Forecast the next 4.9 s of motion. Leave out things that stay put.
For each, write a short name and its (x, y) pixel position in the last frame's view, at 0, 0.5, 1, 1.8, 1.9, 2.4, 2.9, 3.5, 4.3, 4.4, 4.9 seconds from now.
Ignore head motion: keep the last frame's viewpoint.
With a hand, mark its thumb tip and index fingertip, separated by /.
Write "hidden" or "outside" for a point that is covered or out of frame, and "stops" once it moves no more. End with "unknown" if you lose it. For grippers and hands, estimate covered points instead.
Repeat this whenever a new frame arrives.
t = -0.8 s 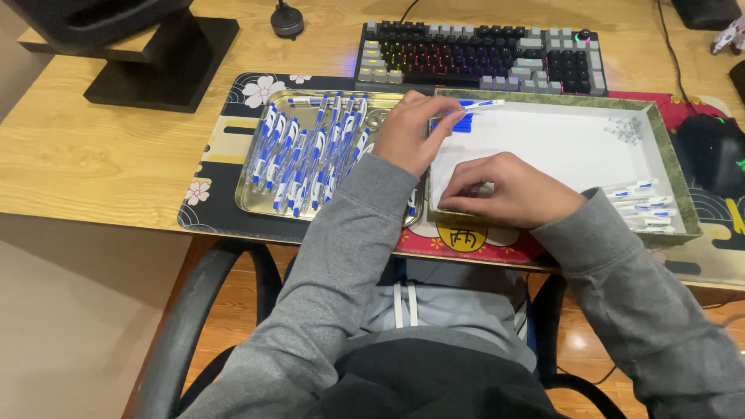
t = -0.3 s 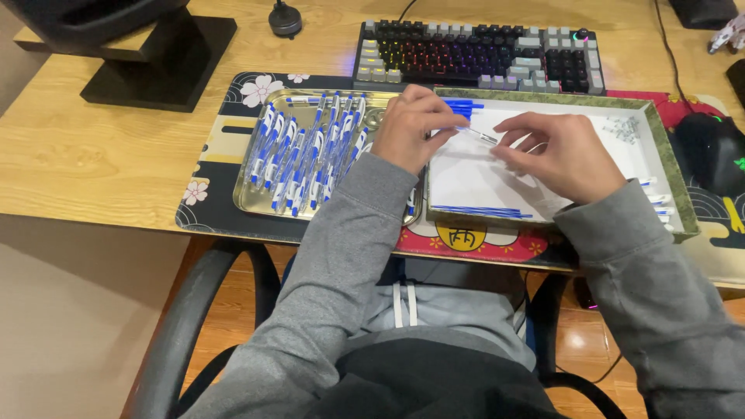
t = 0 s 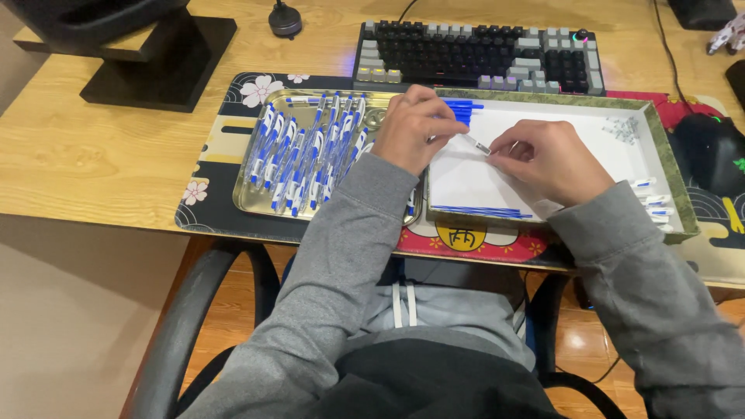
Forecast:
clear pen barrel with white clip: (473, 142) (473, 144) (471, 136) (476, 137) (477, 137) (493, 139) (500, 143) (609, 189) (586, 186) (581, 186) hidden
left hand: (452, 135)/(466, 130) (452, 128)/(464, 134) (453, 131)/(466, 126) (454, 132)/(467, 128) (455, 132)/(467, 127) (470, 143)/(477, 128) (477, 145)/(481, 128) (467, 124)/(471, 122) (461, 120)/(467, 122) (458, 118)/(463, 120) (456, 114)/(457, 117)
right hand: (492, 161)/(493, 152) (497, 167)/(494, 154) (543, 129)/(540, 124) (619, 123)/(616, 119) (620, 117)/(619, 111) (485, 159)/(482, 135) (492, 149)/(493, 133) (621, 192)/(608, 184) (612, 204)/(599, 186) (606, 207)/(590, 187) (590, 193)/(581, 176)

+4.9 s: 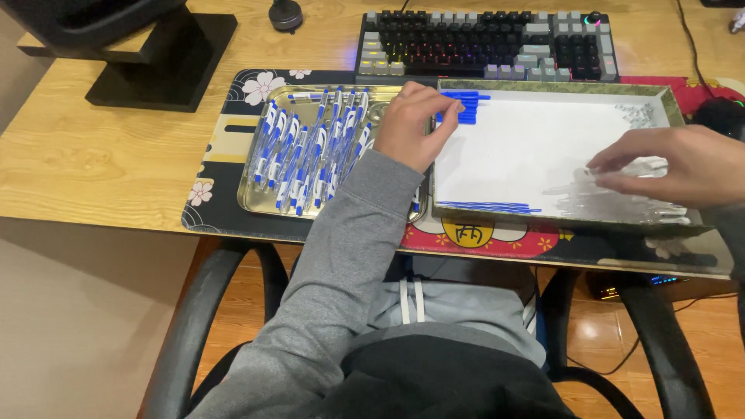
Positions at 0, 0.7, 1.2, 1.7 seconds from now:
left hand: (461, 107)/(462, 111) (407, 105)/(409, 98) (415, 110)/(402, 109) (407, 142)/(388, 133)
right hand: (603, 186)/(593, 167) (502, 147)/(514, 167) (491, 154)/(502, 165) (496, 153)/(504, 163)

